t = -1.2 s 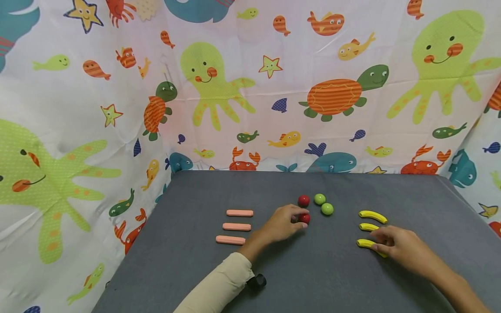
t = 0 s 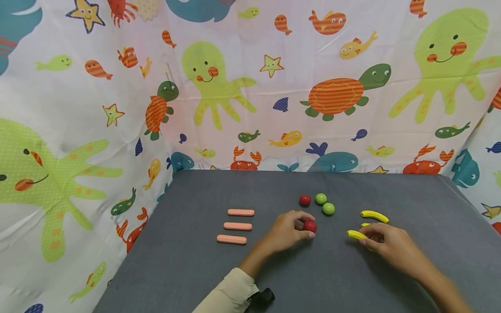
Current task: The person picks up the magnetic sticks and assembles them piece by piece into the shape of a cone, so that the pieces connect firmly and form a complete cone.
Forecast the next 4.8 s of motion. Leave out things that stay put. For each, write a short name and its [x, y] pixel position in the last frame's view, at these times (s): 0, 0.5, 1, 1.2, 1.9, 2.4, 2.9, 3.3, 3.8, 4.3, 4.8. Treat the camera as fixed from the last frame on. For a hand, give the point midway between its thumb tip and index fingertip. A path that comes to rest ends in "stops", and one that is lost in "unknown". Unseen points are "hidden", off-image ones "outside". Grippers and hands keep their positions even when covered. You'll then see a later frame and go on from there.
red magnetic ball: [310, 227] [314, 233] [314, 237] [315, 239] [315, 241] [315, 240] [318, 241] [321, 241] [323, 245] [323, 249] [324, 250]
curved yellow magnetic stick: [363, 238] [344, 237] [337, 249] [336, 249] [335, 251] [337, 255] [322, 262] [316, 259] [309, 254] stops
left hand: [316, 226] [319, 231] [319, 236] [319, 238] [319, 240] [314, 237] [315, 243] [316, 259] [308, 252] [315, 252] [315, 252]
right hand: [359, 237] [341, 236] [335, 247] [333, 248] [328, 246] [318, 239] [316, 239] [318, 240] [321, 240] [325, 240] [355, 223]

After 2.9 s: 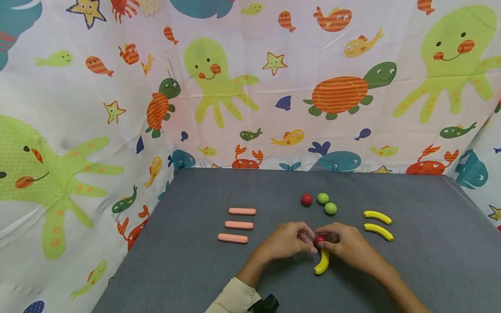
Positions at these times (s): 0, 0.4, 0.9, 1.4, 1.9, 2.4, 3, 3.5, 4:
red magnetic ball: [319, 241] [323, 241] [325, 245] [325, 250] [325, 250] [326, 251] [326, 250] [326, 251] hidden
curved yellow magnetic stick: [323, 263] [317, 259] [311, 254] [311, 255] [311, 255] [312, 255] [312, 256] [312, 255] hidden
curved yellow magnetic stick: [379, 230] [379, 230] [379, 230] [379, 230] [379, 230] [374, 227] [377, 233] [372, 230] [359, 229]
left hand: [317, 243] [318, 260] [309, 252] [317, 252] stops
right hand: [318, 239] [320, 240] [323, 241] [327, 240] [357, 224] [373, 224] [371, 229] [367, 227] [356, 225]

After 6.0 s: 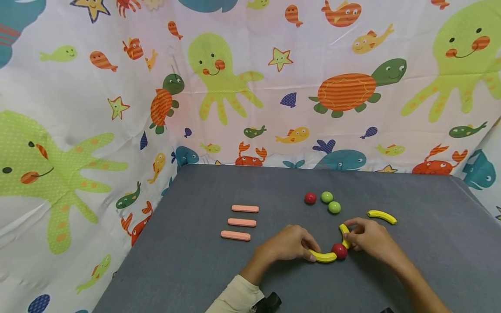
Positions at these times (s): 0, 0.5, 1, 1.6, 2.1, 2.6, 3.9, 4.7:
red magnetic ball: [310, 198] [310, 198] [310, 198] [310, 198] [310, 198] [310, 199] [309, 202] [304, 213]
curved yellow magnetic stick: [323, 257] [334, 266] [344, 270] stops
curved yellow magnetic stick: [346, 234] [340, 232] [334, 233] stops
left hand: [318, 255] [328, 267] [339, 276] [339, 267] [317, 218] [310, 194] [314, 201] [311, 213]
right hand: [343, 230] [339, 229] [333, 231] stops

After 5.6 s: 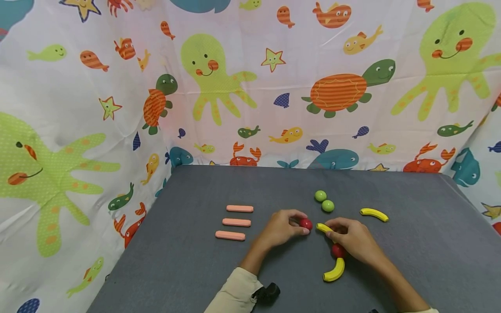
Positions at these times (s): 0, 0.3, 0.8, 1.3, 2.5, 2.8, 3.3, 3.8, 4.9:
red magnetic ball: [337, 251] [336, 252] [335, 252] [335, 252] [337, 252] [337, 254] [328, 259] [322, 262] [290, 237]
red magnetic ball: [306, 224] [307, 225] [310, 226] [310, 227] [307, 227] [311, 227] [326, 227] [337, 235] [323, 249]
curved yellow magnetic stick: [336, 272] [336, 273] [334, 274] [335, 273] [337, 270] [334, 271] [310, 262] [303, 257] [291, 222]
curved yellow magnetic stick: [329, 231] [328, 231] [327, 232] [328, 232] [328, 237] [331, 238] [337, 244] [339, 255] [304, 251]
left hand: [309, 223] [310, 223] [312, 224] [311, 225] [336, 272] [331, 273] [306, 258] [303, 246] [296, 214]
right hand: [326, 229] [325, 230] [323, 230] [324, 230] [306, 220] [310, 220] [324, 221] [336, 233] [324, 247]

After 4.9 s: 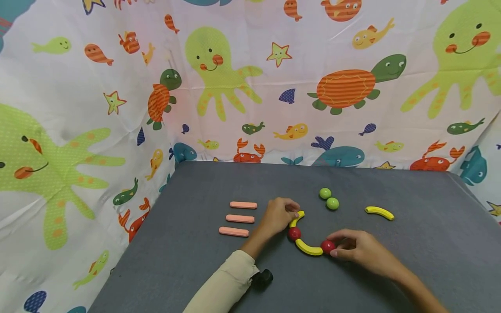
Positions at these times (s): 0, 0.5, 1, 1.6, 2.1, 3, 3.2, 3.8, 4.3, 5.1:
curved yellow magnetic stick: [380, 211] [380, 211] [380, 211] [380, 211] [376, 210] [376, 214] [377, 218] [378, 221] [375, 222] [357, 227]
left hand: [301, 211] [303, 208] [324, 225] [332, 246] stops
right hand: [329, 245] [327, 245] [338, 222] [362, 203] [375, 205] [377, 211] [377, 213] [374, 215] [372, 215] [354, 220]

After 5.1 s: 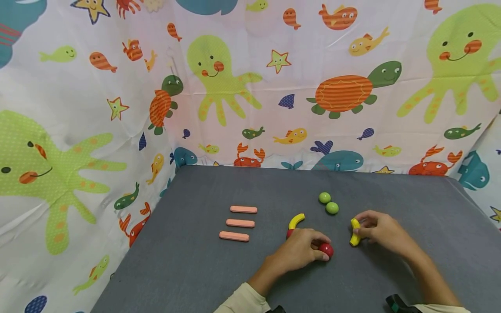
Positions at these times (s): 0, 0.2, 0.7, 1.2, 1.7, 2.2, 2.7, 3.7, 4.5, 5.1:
red magnetic ball: [290, 233] [290, 233] [290, 233] [290, 233] [292, 235] [294, 237] [301, 250] [307, 254] stops
red magnetic ball: [326, 250] [325, 250] [324, 249] [325, 250] [325, 249] [326, 249] [337, 251] [342, 253] stops
curved yellow magnetic stick: [295, 220] [295, 220] [295, 220] [295, 220] [294, 220] [294, 221] [297, 233] [302, 235] stops
curved yellow magnetic stick: hidden hidden hidden hidden [307, 251] [306, 252] [321, 261] [327, 263] stops
curved yellow magnetic stick: [356, 231] [352, 233] [343, 239] [341, 241] [340, 242] [340, 239] [339, 233] stops
left hand: [331, 249] [331, 248] [330, 247] [331, 249] [316, 228] [299, 220] [300, 227] [307, 232] [307, 229] [311, 207]
right hand: [354, 224] [349, 225] [340, 231] [337, 232] [337, 230] stops

